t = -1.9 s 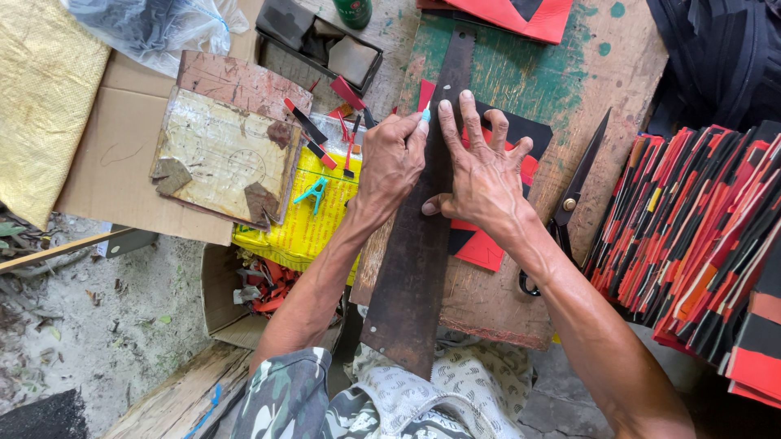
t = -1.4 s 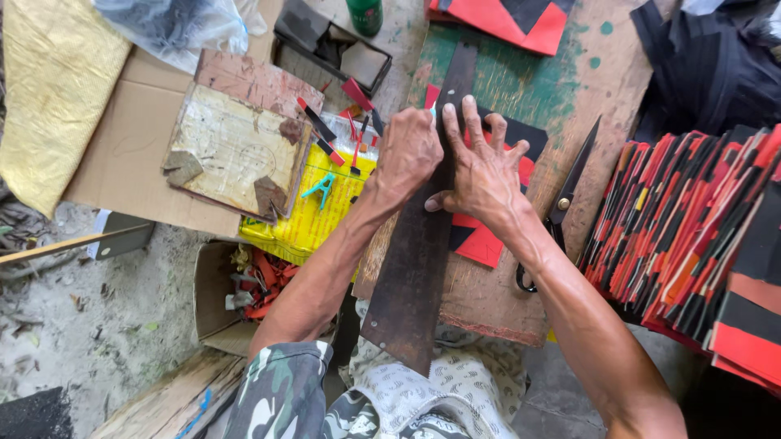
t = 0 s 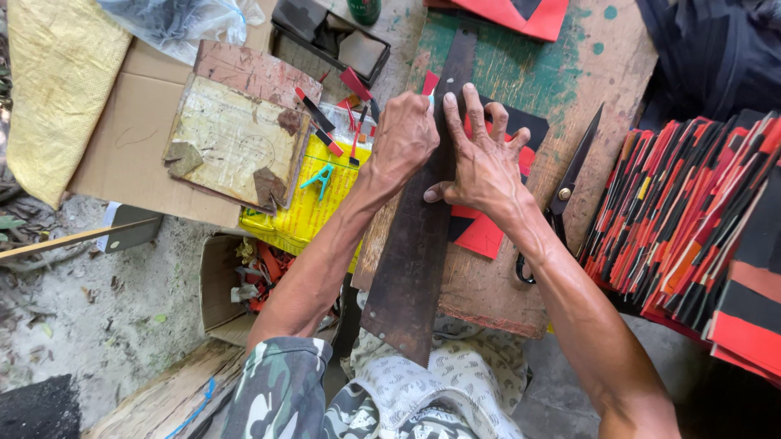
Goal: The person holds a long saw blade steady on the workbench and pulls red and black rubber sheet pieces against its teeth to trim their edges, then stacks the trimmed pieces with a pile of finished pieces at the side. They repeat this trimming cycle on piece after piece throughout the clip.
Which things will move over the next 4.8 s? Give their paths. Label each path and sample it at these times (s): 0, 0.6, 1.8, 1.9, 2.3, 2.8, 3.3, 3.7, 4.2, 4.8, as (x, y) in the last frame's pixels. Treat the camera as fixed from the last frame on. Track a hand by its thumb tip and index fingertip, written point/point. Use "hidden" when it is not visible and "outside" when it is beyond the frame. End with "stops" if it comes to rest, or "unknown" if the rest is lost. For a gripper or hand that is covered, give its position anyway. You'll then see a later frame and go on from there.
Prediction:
long dark saw blade: (422, 210) (420, 212) (406, 242) (410, 244) (411, 238) (417, 228) (420, 223) (420, 222) (403, 222) (403, 222)
light blue craft knife: (431, 101) (397, 102) (321, 299) (332, 296) (338, 291) (333, 289) (330, 287) (331, 287) (322, 287) (324, 95)
red and black striped rubber sheet: (500, 171) (498, 173) (606, 191) (760, 229) outside outside outside outside outside outside
red and black triangle-patterned rubber sheet: (510, 12) (510, 12) (510, 12) (510, 12) (510, 12) (510, 12) (510, 12) (510, 12) (510, 12) outside
left hand: (431, 104)/(427, 114) (417, 110)/(397, 97) (349, 309)/(347, 291) (357, 303)/(352, 286) (359, 294)/(354, 288) (356, 293)/(354, 291) (354, 292)/(352, 289) (355, 292)/(352, 291) (343, 284)/(339, 277) (325, 106)/(320, 91)
right hand: (429, 207)/(449, 98) (428, 208)/(448, 97) (651, 230)/(671, 223) outside outside outside outside outside outside (472, 26)/outside

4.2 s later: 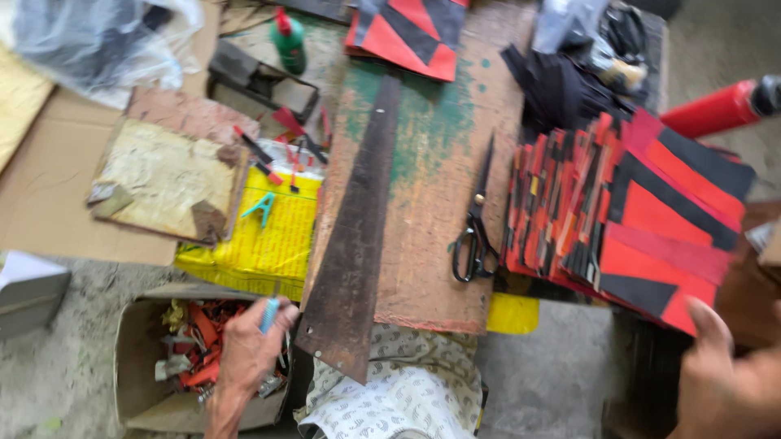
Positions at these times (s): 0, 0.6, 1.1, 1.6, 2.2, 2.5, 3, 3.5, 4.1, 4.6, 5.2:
long dark saw blade: (356, 238) (356, 238) (356, 238) (356, 238) (356, 238) (356, 238) (356, 238) (356, 238) (354, 258) (310, 227) (358, 244)
light blue craft knife: (270, 313) (262, 126) (218, 77) (229, 93) (237, 90) (222, 83) (227, 96) (265, 306) (307, 295) (254, 326) (308, 322)
red and black triangle-patterned rubber sheet: (409, 30) (391, 1) outside (392, 74) (402, 145) (400, 151) (402, 169) (415, 185) (419, 193) (404, 178) (402, 179)
left hand: (292, 306)/(287, 302) (264, 136)/(258, 124) (221, 85)/(224, 91) (232, 90)/(234, 98) (222, 80)/(232, 102) (220, 84)/(231, 98) (215, 82)/(224, 103) (293, 293)/(281, 306) (335, 294)/(313, 301) (278, 314)/(279, 316) (329, 310)/(328, 333)
right hand: (682, 289)/(749, 284) (385, 71)/(392, 30) (409, 36)/(405, 29) (429, 144)/(411, 127) (415, 183)/(468, 133) (435, 171)/(447, 154) (434, 191)/(446, 172) (449, 203)/(462, 179) (445, 209)/(462, 185) (431, 195)/(448, 171) (376, 173)/(382, 141)

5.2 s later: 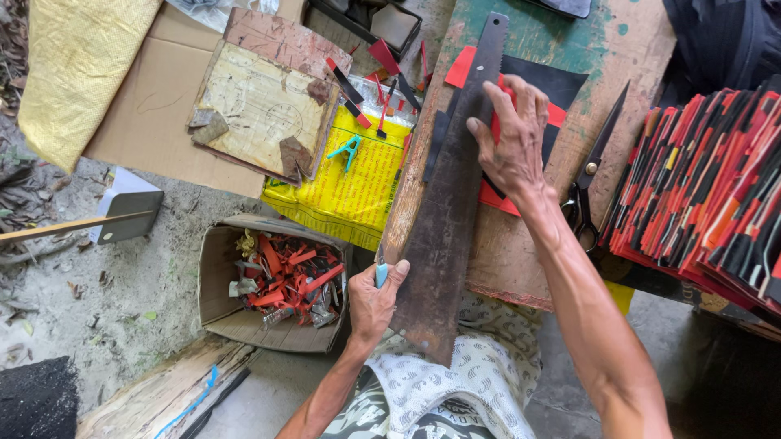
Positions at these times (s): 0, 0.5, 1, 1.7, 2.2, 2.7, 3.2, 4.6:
long dark saw blade: (449, 201) (447, 176) (451, 154) stops
left hand: (403, 265)/(399, 287) (399, 264)/(391, 291) (397, 265)/(381, 297) (396, 263)/(378, 296) (397, 263)/(381, 296) stops
right hand: (473, 125)/(489, 87) (466, 114)/(480, 80) (467, 114)/(479, 75) (466, 114)/(478, 73) (466, 113)/(478, 75) (467, 114)/(478, 74) (465, 124)/(478, 76) (450, 170)/(479, 74)

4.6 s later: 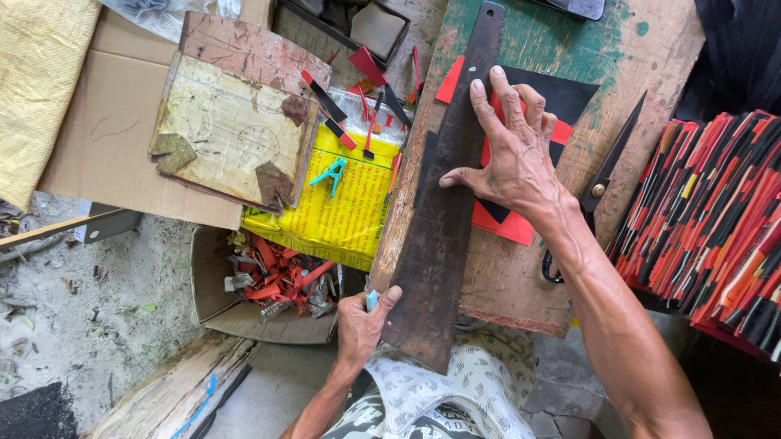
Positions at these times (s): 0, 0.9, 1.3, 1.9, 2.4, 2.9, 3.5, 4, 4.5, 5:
light blue craft knife: (371, 299) (369, 298) (356, 211) (451, 84) (456, 80) (454, 84) (443, 126) (435, 149) (432, 159) (413, 217)
left hand: (395, 292)/(381, 323) (393, 291)/(373, 321) (358, 209)/(365, 188) (452, 88)/(455, 76) (458, 84)/(456, 87) (454, 88)/(451, 96) (442, 133)/(440, 135) (434, 156)/(433, 154) (432, 164)/(431, 161) (411, 229)/(413, 214)

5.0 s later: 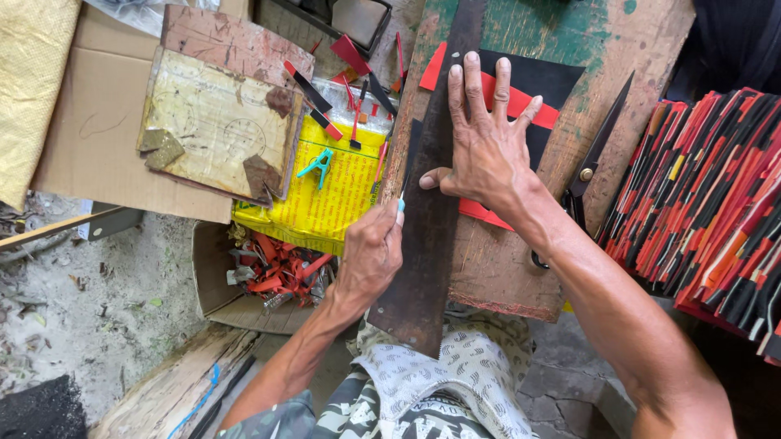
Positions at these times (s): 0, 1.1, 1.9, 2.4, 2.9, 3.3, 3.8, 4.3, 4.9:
light blue craft knife: (400, 206) (439, 66) (431, 97) (415, 153) (416, 153) (397, 216) (325, 136) outside (283, 4)
left hand: (398, 218)/(400, 203) (440, 69)/(440, 65) (430, 102)/(428, 111) (415, 160)/(415, 162) (416, 162)/(414, 165) (394, 231)/(398, 214) (319, 156)/(320, 127) outside/(267, 15) (271, 14)/(273, 9)

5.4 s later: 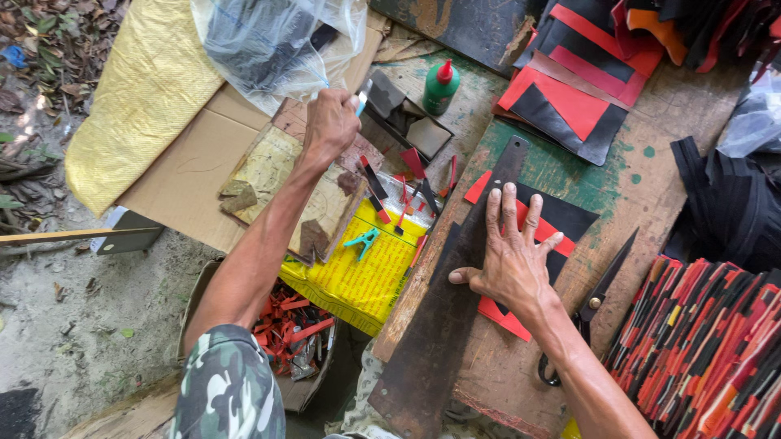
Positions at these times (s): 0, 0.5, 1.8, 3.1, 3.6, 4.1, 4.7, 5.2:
light blue craft knife: (359, 106) (369, 123) (483, 191) (447, 257) (424, 303) (409, 246) (483, 190) (484, 190)
left hand: (362, 95)/(361, 118) (365, 113)/(366, 132) (484, 189)/(478, 208) (445, 259)/(449, 256) (420, 306)/(425, 301) (407, 257)/(419, 249) (486, 191)/(485, 203) (483, 191)/(475, 203)

